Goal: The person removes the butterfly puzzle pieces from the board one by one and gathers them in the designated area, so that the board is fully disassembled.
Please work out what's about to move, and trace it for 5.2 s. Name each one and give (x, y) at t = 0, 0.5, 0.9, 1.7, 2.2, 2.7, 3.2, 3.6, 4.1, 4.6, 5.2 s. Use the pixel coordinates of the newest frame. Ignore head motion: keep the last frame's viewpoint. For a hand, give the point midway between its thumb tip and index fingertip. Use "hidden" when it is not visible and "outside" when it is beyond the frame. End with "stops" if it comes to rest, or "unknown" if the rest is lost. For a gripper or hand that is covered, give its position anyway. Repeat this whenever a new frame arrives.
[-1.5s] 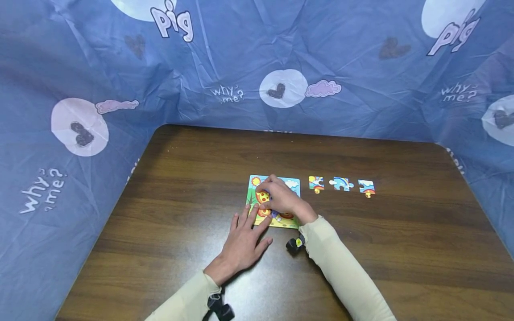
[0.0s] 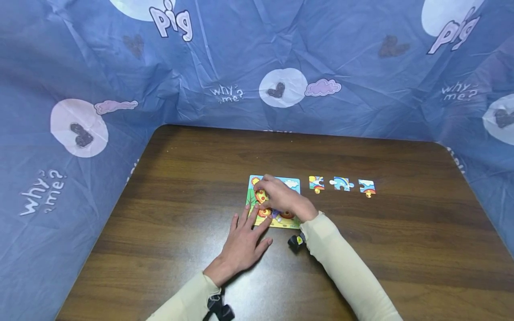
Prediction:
puzzle piece with yellow wing and green foliage: (259, 196) (263, 193) (266, 192) (292, 191) (307, 195) (316, 201) (319, 204) stops
right hand: (254, 197) (257, 193) (262, 191) (282, 190) (296, 195) (308, 200) (311, 203) (310, 204) (311, 198) (289, 192) (271, 194)

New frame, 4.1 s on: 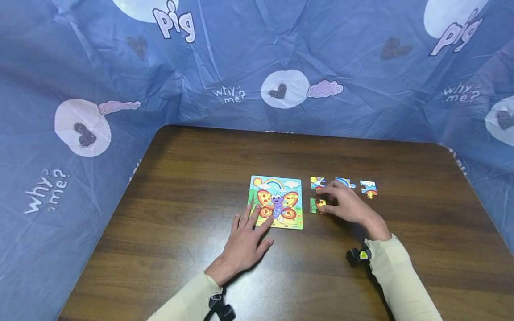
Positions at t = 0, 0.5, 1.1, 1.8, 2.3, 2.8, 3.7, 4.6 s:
puzzle piece with purple butterfly face: (277, 202) (277, 202) (277, 202) (277, 201) (277, 200) (277, 199) (278, 198) (303, 197)
right hand: (312, 199) (290, 193) (272, 194) (270, 197) (270, 198) (270, 197) (273, 194) (297, 193)

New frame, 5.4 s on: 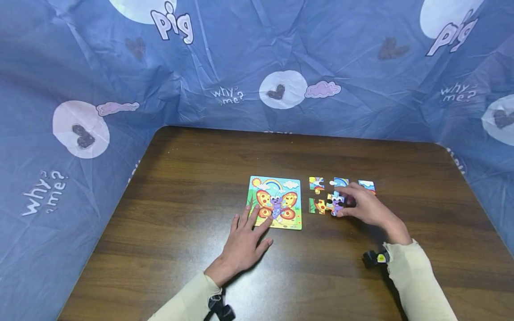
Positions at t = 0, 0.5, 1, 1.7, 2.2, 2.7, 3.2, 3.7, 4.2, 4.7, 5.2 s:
puzzle piece with purple butterfly face: (337, 204) (345, 209) stops
right hand: (328, 199) (337, 203) (339, 205) (338, 202) (317, 192) (282, 196) (275, 201) stops

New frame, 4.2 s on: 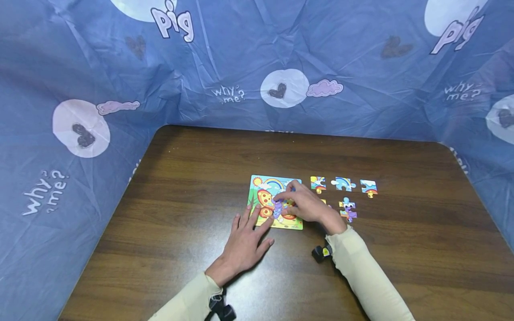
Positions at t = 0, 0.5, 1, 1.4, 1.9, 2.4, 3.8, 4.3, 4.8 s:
puzzle piece with yellow wing and purple tab: (289, 202) (289, 202) (289, 202) (290, 201) (291, 200) (292, 199) (349, 204) (367, 207) (374, 213)
right hand: (274, 204) (275, 205) (276, 204) (275, 203) (279, 199) (280, 198) (334, 201) (350, 205) (358, 209)

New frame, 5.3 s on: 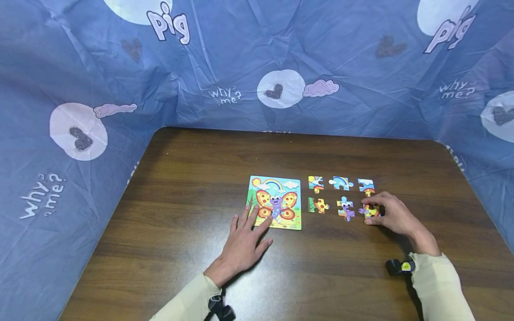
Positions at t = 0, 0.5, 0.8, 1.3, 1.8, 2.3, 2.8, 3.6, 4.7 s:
green corner puzzle piece with orange wing: (261, 215) (261, 215) (261, 215) (261, 215) (261, 215) (261, 215) (258, 214) (258, 212) (267, 206)
left hand: (269, 225) (269, 224) (269, 224) (266, 227) (262, 232) stops
right hand: (355, 209) (357, 201) (351, 197) (320, 194) (274, 199) (254, 206) (251, 209) (252, 209) (261, 203)

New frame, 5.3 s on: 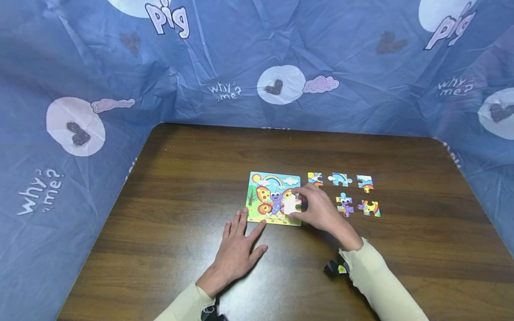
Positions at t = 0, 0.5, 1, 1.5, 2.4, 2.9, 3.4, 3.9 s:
green corner puzzle piece with orange wing: (292, 204) (310, 213) (319, 222) (319, 225) (320, 220) stops
right hand: (285, 202) (301, 210) (310, 219) (310, 220) (306, 212) (274, 203) (266, 208) (266, 212)

